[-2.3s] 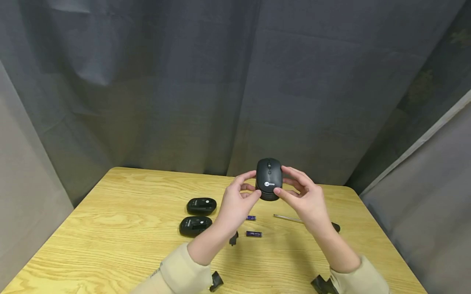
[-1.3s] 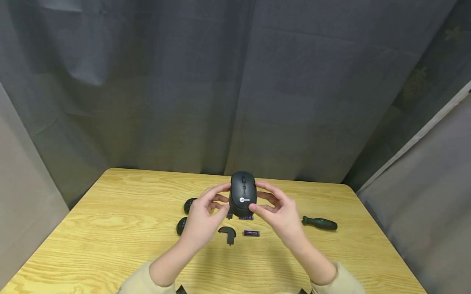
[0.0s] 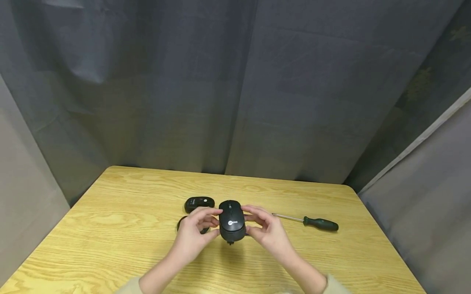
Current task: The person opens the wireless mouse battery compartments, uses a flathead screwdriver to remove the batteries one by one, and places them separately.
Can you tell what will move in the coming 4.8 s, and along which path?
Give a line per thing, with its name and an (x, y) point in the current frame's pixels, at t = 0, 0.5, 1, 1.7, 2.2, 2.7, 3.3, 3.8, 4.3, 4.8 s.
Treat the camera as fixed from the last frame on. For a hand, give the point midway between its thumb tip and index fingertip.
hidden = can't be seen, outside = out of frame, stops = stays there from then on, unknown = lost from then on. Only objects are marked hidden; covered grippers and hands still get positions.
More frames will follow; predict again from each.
black wireless mouse: (232, 220) (231, 223) (228, 225) (231, 227) (230, 233) (230, 238) (230, 244) stops
black battery cover: hidden hidden hidden (232, 216) (233, 220) (233, 224) stops
left hand: (229, 219) (229, 221) (227, 221) (229, 223) (230, 221) (229, 225) (231, 231) stops
right hand: (249, 216) (247, 219) (246, 223) (248, 218) (248, 220) (246, 224) (240, 230) (241, 228) (241, 227) (243, 223)

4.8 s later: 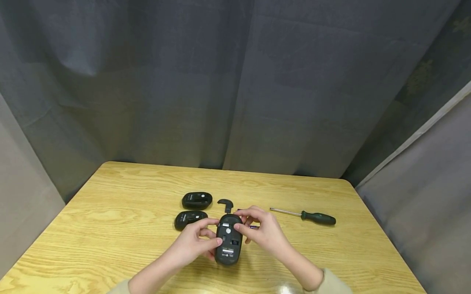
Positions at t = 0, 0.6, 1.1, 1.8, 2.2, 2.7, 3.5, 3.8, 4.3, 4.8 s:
black wireless mouse: (229, 240) (225, 241) (214, 234) (203, 225) (204, 226) (204, 227) (204, 227) (204, 227) (206, 229) (214, 236)
black battery cover: (233, 223) (239, 215) (239, 219) (232, 240) (229, 251) (230, 254) stops
blue AA battery: hidden (232, 236) (220, 229) (209, 220) (210, 221) (209, 221) (210, 221) (210, 221) (212, 222) (221, 229)
left hand: (229, 227) (227, 227) (215, 222) (204, 214) (205, 215) (204, 215) (205, 215) (205, 215) (207, 218) (215, 226)
right hand: (241, 219) (247, 210) (247, 214) (241, 234) (237, 244) (237, 246) (236, 248) (237, 244) (241, 233) (242, 223)

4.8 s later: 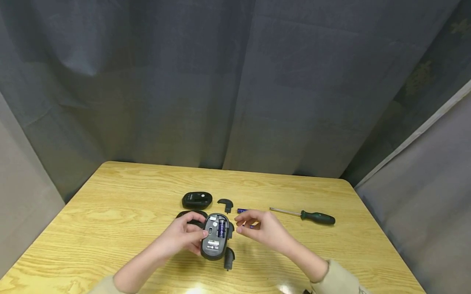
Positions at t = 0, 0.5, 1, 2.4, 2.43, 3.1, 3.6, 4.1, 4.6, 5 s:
black wireless mouse: (214, 236) (222, 242) (223, 250) (226, 236) (226, 236) (224, 235) (224, 234) (219, 233) (215, 230) (213, 228)
blue AA battery: (222, 229) (231, 237) (232, 247) (234, 240) (234, 240) (232, 239) (230, 240) (226, 237) (221, 234) (218, 233)
left hand: (215, 225) (224, 229) (227, 235) (227, 235) (227, 235) (228, 232) (227, 231) (222, 230) (218, 226) (215, 224)
right hand: (243, 223) (240, 222) (238, 228) (247, 225) (247, 225) (248, 228) (249, 228) (263, 217) (282, 208) (298, 204)

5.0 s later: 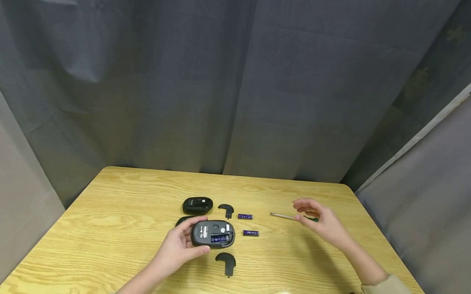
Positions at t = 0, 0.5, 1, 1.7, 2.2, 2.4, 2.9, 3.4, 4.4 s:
green-handled flathead screwdriver: (306, 220) (306, 220) (306, 220) (307, 220) (307, 220) (307, 221) (306, 217) (304, 215) (294, 210)
right hand: (299, 209) (310, 209) (314, 217) (310, 218) (309, 218) (309, 218) (309, 215) (308, 212) (298, 209)

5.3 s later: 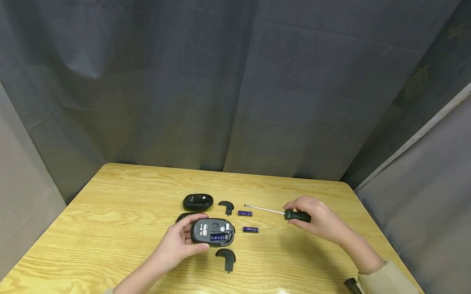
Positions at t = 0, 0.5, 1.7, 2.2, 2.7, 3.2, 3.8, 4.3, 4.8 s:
green-handled flathead screwdriver: (285, 214) (278, 217) (272, 227) (270, 231) (269, 231) (267, 231) stops
right hand: (292, 215) (286, 217) (282, 228) (280, 229) (279, 229) (277, 230) stops

